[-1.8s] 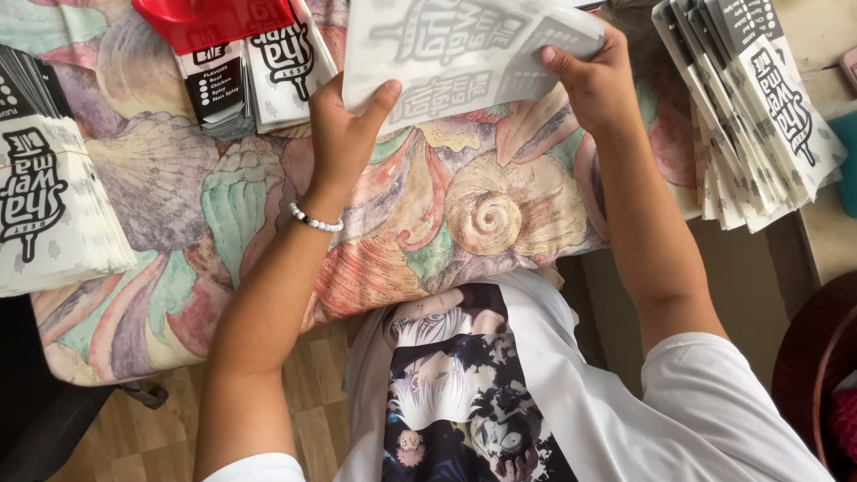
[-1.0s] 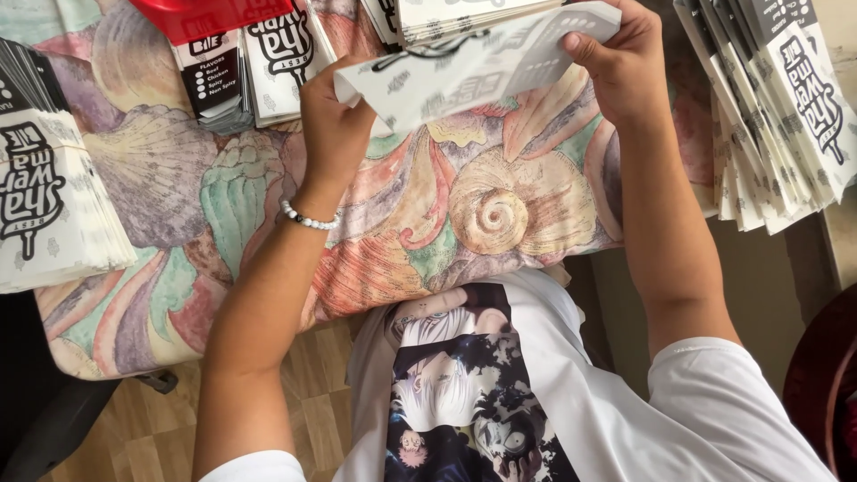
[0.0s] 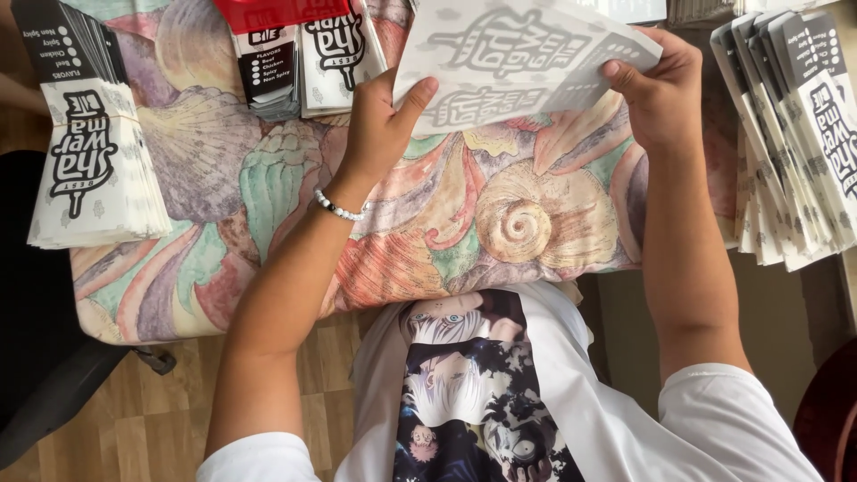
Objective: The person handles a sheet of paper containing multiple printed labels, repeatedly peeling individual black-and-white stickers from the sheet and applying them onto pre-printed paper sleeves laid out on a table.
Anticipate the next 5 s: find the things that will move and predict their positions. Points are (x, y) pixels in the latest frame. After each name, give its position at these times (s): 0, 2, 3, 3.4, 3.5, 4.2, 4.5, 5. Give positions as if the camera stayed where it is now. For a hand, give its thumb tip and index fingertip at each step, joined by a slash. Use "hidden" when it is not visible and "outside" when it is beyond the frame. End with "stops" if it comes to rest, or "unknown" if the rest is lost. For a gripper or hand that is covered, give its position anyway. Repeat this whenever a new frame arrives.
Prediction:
printed shawarma paper sleeve sheet: (520, 64) (488, 66) (511, 199) stops
left hand: (435, 81)/(443, 70) (441, 108)/(441, 102) (458, 116)/(461, 110) (451, 114)/(449, 114) (449, 112)/(443, 117) (448, 109)/(452, 124) (459, 116)/(442, 131) (422, 115)/(417, 113)
right hand: (607, 68)/(615, 36) (561, 4)/(556, 11) (511, 119)/(510, 123) (512, 121)/(505, 119) (514, 120)/(506, 121) (511, 135)/(485, 121) (510, 131)/(484, 125) (516, 121)/(474, 122)

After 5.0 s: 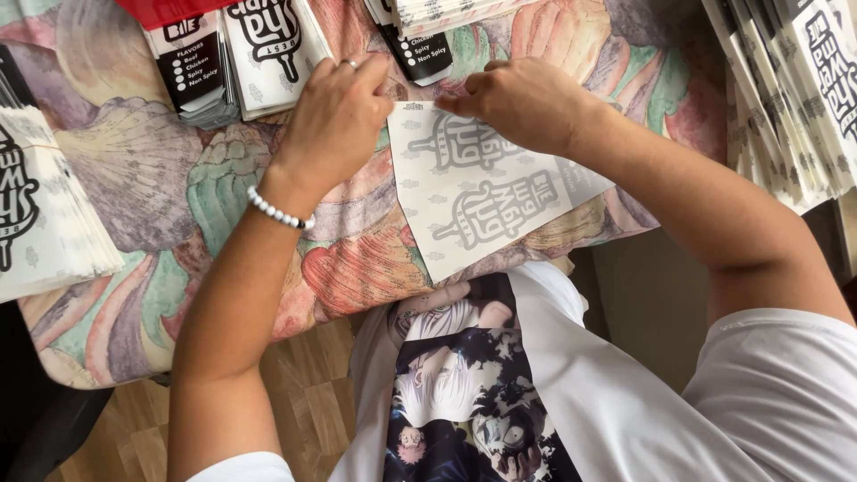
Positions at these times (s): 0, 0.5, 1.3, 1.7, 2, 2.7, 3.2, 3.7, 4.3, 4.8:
left hand: (381, 101)/(374, 99) (435, 135)/(444, 95) (426, 140)/(459, 93) (428, 134)/(474, 98) (427, 138)/(476, 97) (428, 130)/(448, 102) (431, 135)/(453, 105) (423, 123)/(456, 94) (447, 114)/(456, 99) (514, 138)/(499, 119)
right hand: (487, 94)/(440, 99) (514, 98)/(482, 102) (578, 106)/(514, 96) (565, 102)/(496, 94) (594, 111)/(574, 104) (559, 126)/(551, 118) (479, 121)/(473, 115) (550, 115)/(538, 117) (600, 116)/(585, 106) (615, 124)/(659, 57)

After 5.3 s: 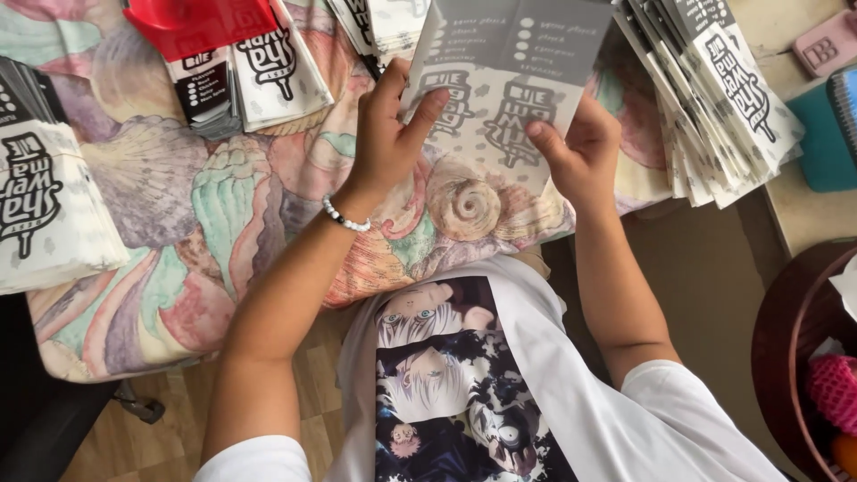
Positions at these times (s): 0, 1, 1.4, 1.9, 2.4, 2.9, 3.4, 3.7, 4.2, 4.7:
printed shawarma paper sleeve sheet: (498, 80) (503, 147) (496, 127) (500, 142) stops
left hand: (445, 93)/(436, 86) (406, 139)/(406, 125) (397, 122)/(400, 116) (414, 176)/(418, 179) (413, 176)/(418, 178) (418, 177)/(409, 191) (409, 175)/(416, 175) (404, 177)/(413, 179) (405, 183)/(434, 176) (417, 185)/(435, 177)
right hand: (532, 124)/(533, 107) (496, 103)/(498, 98) (463, 197)/(460, 193) (468, 195)/(460, 188) (459, 173)/(458, 177) (472, 184)/(458, 174) (506, 180)/(492, 172) (524, 174)/(512, 169) (468, 182)/(461, 172) (540, 173)/(519, 170)

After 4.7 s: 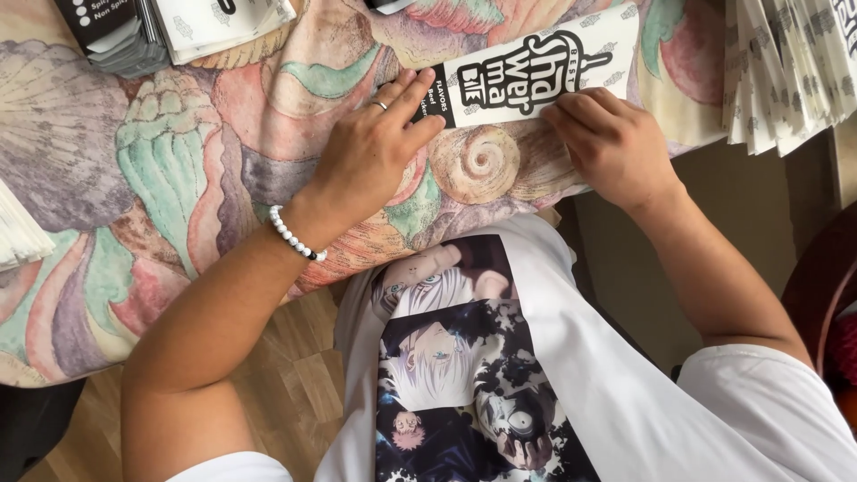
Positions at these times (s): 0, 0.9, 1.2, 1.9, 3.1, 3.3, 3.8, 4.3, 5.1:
left hand: (417, 132)/(440, 122) (422, 133)/(437, 125) (406, 143)/(462, 124) (397, 131)/(444, 97) (400, 136)/(468, 113) (401, 124)/(437, 101) (393, 118)/(431, 118) (396, 122)/(428, 123) (406, 109)/(425, 89)
right hand: (575, 113)/(548, 109) (580, 113)/(572, 104) (526, 136)/(520, 121) (560, 115)/(550, 100) (539, 121)/(525, 118) (583, 114)/(577, 122) (598, 109)/(584, 103) (612, 106)/(583, 107) (611, 26)/(581, 9)

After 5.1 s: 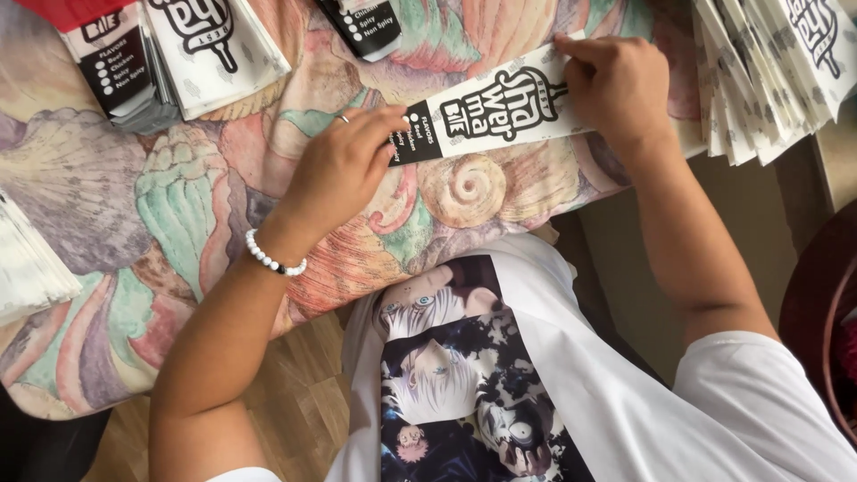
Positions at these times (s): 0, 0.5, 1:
left hand: (391, 148)/(408, 129) (430, 122)/(408, 105) (468, 113)/(453, 102)
right hand: (580, 58)/(550, 45) (573, 58)/(546, 46) (492, 88)/(505, 45)

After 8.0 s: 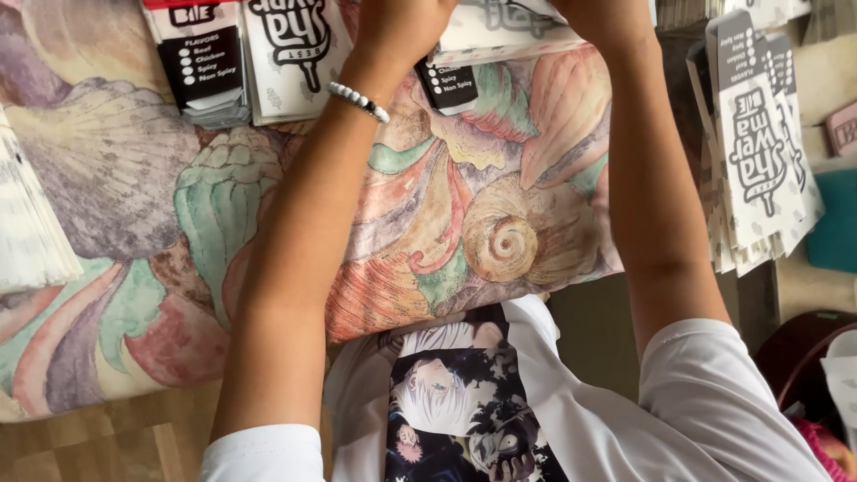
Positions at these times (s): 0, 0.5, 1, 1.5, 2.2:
printed shawarma paper sleeve sheet: hidden outside outside (553, 41) (542, 76)

